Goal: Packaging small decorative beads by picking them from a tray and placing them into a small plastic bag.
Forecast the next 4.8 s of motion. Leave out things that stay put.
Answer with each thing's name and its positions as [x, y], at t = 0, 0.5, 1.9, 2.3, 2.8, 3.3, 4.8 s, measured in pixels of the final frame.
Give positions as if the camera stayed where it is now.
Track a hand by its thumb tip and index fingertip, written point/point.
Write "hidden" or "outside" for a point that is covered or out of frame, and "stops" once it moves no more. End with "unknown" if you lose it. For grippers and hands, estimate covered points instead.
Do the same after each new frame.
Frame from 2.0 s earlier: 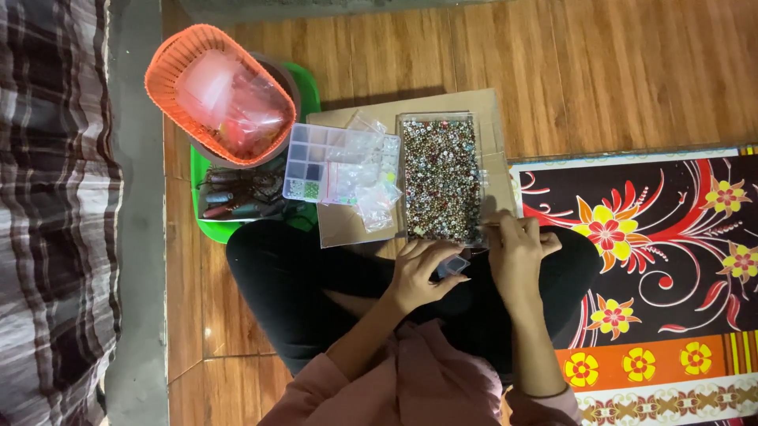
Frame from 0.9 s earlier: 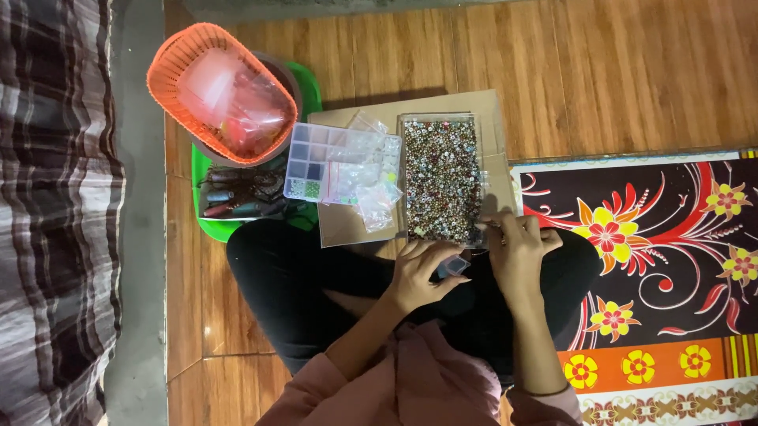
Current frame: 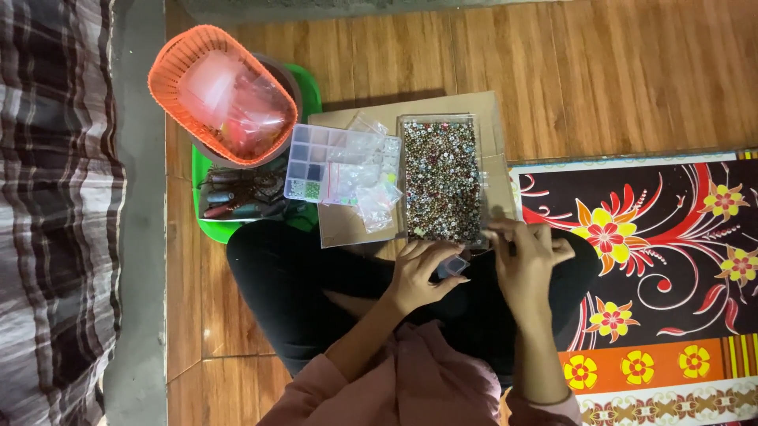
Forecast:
small clear plastic bag: [451, 266] [452, 266] [422, 270] [416, 272] [410, 267] stops
left hand: [468, 277]/[462, 247] [468, 276]/[461, 247] [438, 283]/[432, 252] [434, 286]/[426, 253] [428, 276]/[417, 248] [425, 273]/[420, 248] [426, 270]/[417, 246]
right hand: [489, 231]/[491, 230] [482, 210]/[481, 208] [421, 197]/[424, 195] [427, 211]/[432, 210] [436, 238]/[440, 234] [415, 198]/[418, 199] [407, 199]/[407, 197]

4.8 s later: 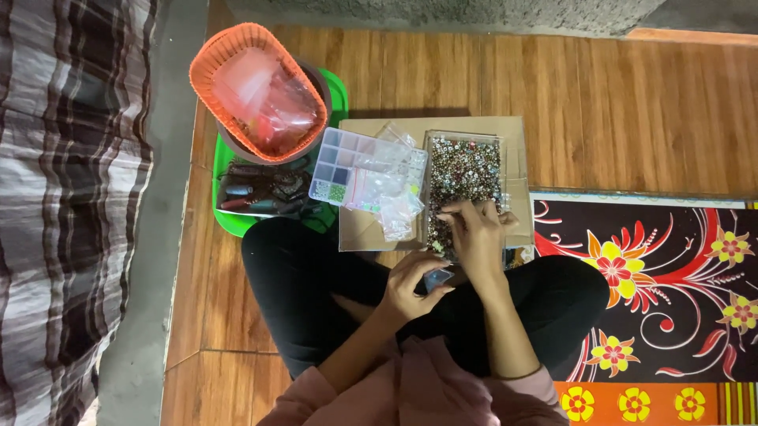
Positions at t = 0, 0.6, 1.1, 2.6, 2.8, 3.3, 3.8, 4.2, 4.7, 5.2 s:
right hand: [442, 213]/[442, 211] [462, 277]/[463, 273] [471, 253]/[477, 249] [468, 264]/[472, 264] [460, 280]/[464, 283] [471, 257]/[478, 256] [475, 255]/[480, 255] [477, 255]/[478, 253] [468, 268]/[475, 270] [488, 214]/[496, 212]

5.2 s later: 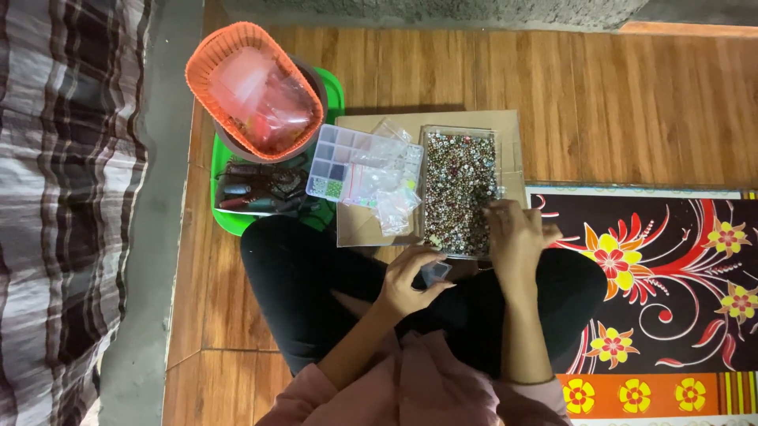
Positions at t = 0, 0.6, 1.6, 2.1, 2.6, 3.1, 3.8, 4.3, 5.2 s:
right hand: [484, 210]/[491, 208] [494, 157]/[490, 152] [468, 145]/[463, 145] [446, 223]/[431, 220] [481, 150]/[478, 144] [454, 146]/[448, 142] [458, 139]/[449, 138] [452, 177]/[446, 190] [469, 237]/[462, 233]

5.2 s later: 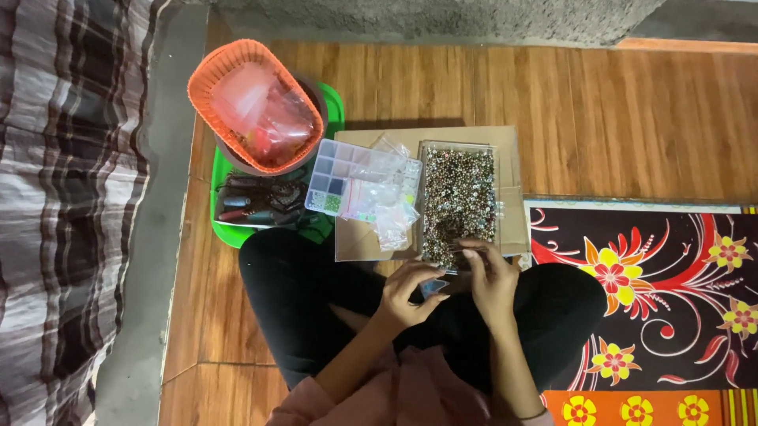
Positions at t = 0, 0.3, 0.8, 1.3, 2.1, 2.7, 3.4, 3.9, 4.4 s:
left hand: [449, 293]/[443, 272] [449, 291]/[442, 273] [448, 291]/[441, 273] [450, 294]/[440, 272] [452, 295]/[444, 275] [452, 308]/[443, 279] [447, 305]/[441, 278] stops
right hand: [467, 248]/[460, 244] [454, 245]/[452, 250] [451, 248]/[447, 250] [467, 281]/[464, 276] [448, 264]/[449, 258] [436, 258]/[435, 258] [436, 258]/[431, 258] [444, 289]/[441, 287] [430, 257]/[432, 254]

